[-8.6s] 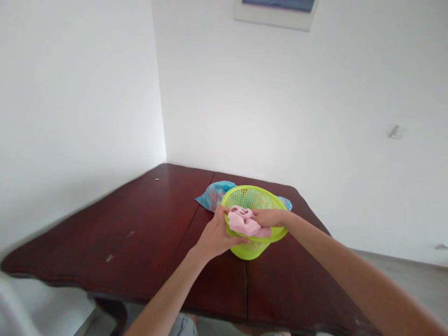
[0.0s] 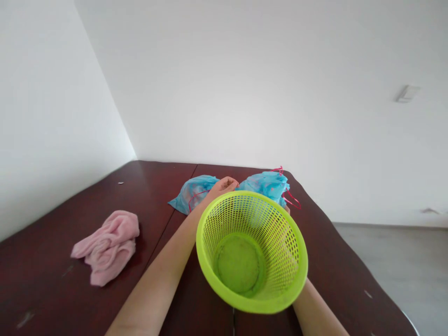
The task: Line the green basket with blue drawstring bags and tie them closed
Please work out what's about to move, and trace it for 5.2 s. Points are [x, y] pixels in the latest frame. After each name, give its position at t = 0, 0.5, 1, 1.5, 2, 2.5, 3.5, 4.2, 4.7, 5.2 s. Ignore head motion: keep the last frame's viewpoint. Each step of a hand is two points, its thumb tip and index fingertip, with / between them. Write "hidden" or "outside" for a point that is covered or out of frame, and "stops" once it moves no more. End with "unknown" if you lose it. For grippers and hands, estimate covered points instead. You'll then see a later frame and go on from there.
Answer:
blue drawstring bag: [266, 189] [252, 189] [244, 187] [246, 191] [237, 187] [238, 185] [234, 187] [227, 181] [231, 181] [233, 188]
left hand: [237, 184]/[238, 187] [241, 196]/[239, 184] [223, 172]/[222, 177] [236, 184]/[233, 181] [225, 172]/[225, 174] [215, 167]/[214, 170] [203, 177]/[211, 173] [197, 179]/[199, 156] [208, 176]/[216, 159] [202, 175]/[208, 180]

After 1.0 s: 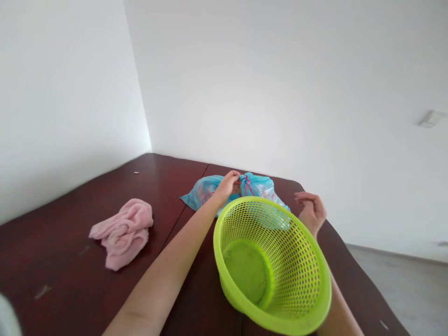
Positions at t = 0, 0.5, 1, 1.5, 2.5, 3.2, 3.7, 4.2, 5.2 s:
blue drawstring bag: [260, 191] [263, 195] [255, 190] [255, 189] [252, 190] [246, 183] [248, 184] [249, 191] [249, 186]
left hand: [242, 173]/[239, 179] [254, 187]/[251, 184] [245, 174]/[243, 176] [235, 168]/[233, 171] [222, 176]/[231, 173] [215, 178]/[220, 155] [229, 176]/[238, 160] [221, 174]/[226, 180] [216, 152]/[210, 161]
right hand: [297, 188]/[291, 189] [253, 188]/[251, 182] [266, 178]/[266, 188] [281, 174]/[280, 189] [290, 172]/[283, 182] [309, 176]/[302, 167] [261, 185]/[264, 178] [275, 185]/[270, 185] [296, 189]/[298, 185]

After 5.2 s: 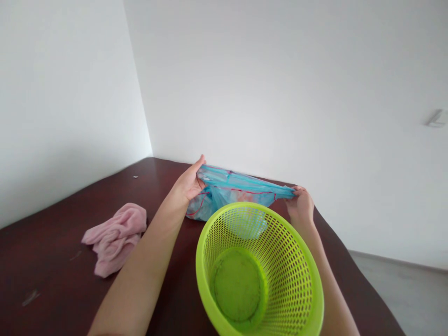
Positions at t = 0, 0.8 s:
left hand: [208, 156]/[203, 166] [216, 169]/[214, 170]
right hand: [293, 193]/[296, 190] [275, 192]/[268, 196]

